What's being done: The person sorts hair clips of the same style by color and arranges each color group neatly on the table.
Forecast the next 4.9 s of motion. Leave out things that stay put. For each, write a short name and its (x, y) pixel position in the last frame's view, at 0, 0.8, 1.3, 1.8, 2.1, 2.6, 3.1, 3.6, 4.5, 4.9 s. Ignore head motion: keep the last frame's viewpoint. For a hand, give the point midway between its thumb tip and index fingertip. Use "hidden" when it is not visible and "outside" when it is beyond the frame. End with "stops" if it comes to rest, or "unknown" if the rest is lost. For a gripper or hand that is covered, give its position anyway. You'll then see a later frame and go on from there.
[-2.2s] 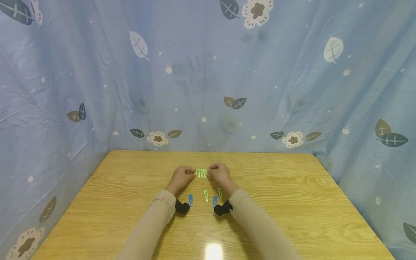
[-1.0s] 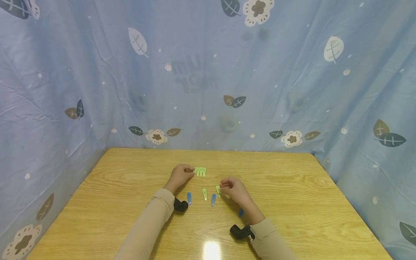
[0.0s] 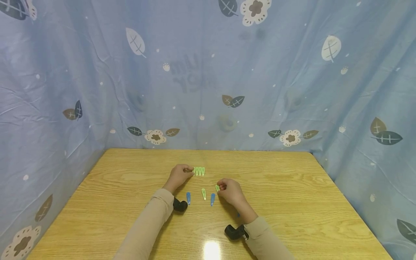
green snap hair clip: (218, 188) (217, 187) (218, 186) (216, 185) (217, 182) (215, 177) (210, 172) (206, 171) stops
right hand: (219, 191) (220, 190) (220, 188) (219, 186) (219, 183) (217, 177) (211, 172) (209, 171) (210, 173) (211, 176)

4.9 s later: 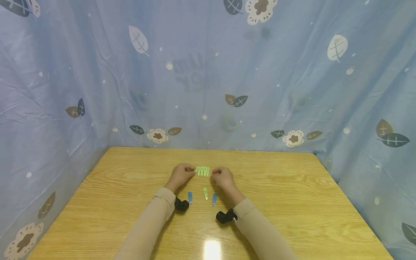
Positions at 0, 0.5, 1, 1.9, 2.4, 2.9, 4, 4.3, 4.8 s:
green snap hair clip: (205, 194) (205, 194) (205, 194) (205, 190) (206, 187) (209, 183) (214, 172) stops
right hand: (213, 176) (210, 187) (207, 193) (206, 192) (208, 188) (210, 183) (215, 172) stops

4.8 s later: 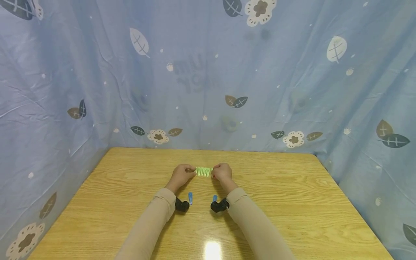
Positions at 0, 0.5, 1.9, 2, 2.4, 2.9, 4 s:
left hand: (197, 172) (197, 173) (192, 170) (191, 172) (185, 186) (188, 196) (190, 197)
right hand: (214, 172) (214, 173) (230, 184) (234, 187) (247, 203) (248, 210) (245, 212)

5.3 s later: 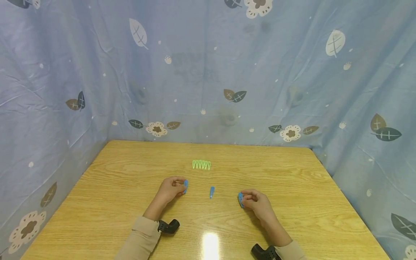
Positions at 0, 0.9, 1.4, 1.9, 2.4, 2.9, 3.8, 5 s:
blue snap hair clip: (185, 186) (192, 176) stops
blue snap hair clip: (240, 199) (241, 200) (241, 200) (241, 200) (241, 200) (241, 200) (235, 192) (203, 174)
left hand: (187, 186) (192, 176) stops
right hand: (243, 198) (242, 200) (243, 200) (243, 200) (242, 200) (243, 199) (236, 191) (203, 173)

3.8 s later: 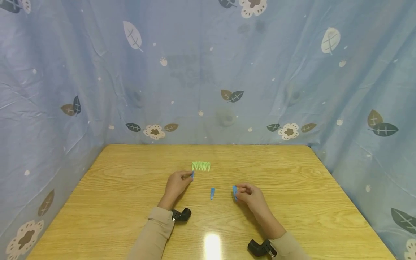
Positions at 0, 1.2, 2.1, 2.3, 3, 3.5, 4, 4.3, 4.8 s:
blue snap hair clip: (235, 192) (202, 175) (196, 175) stops
right hand: (237, 192) (203, 174) (198, 176) (198, 176) (199, 176) (202, 176) (213, 184) (215, 190) (215, 193)

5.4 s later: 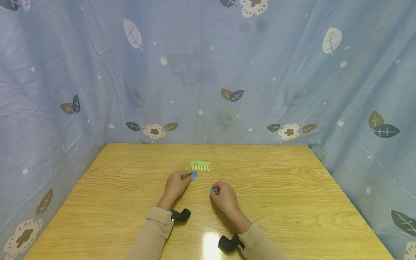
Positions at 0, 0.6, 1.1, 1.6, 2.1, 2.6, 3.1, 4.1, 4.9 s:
blue snap hair clip: (212, 191) (214, 189) (214, 188) (214, 187) (208, 184) (202, 177) stops
right hand: (213, 193) (216, 191) (216, 189) (215, 186) (210, 181) (203, 176) (201, 175) (202, 175) (205, 173)

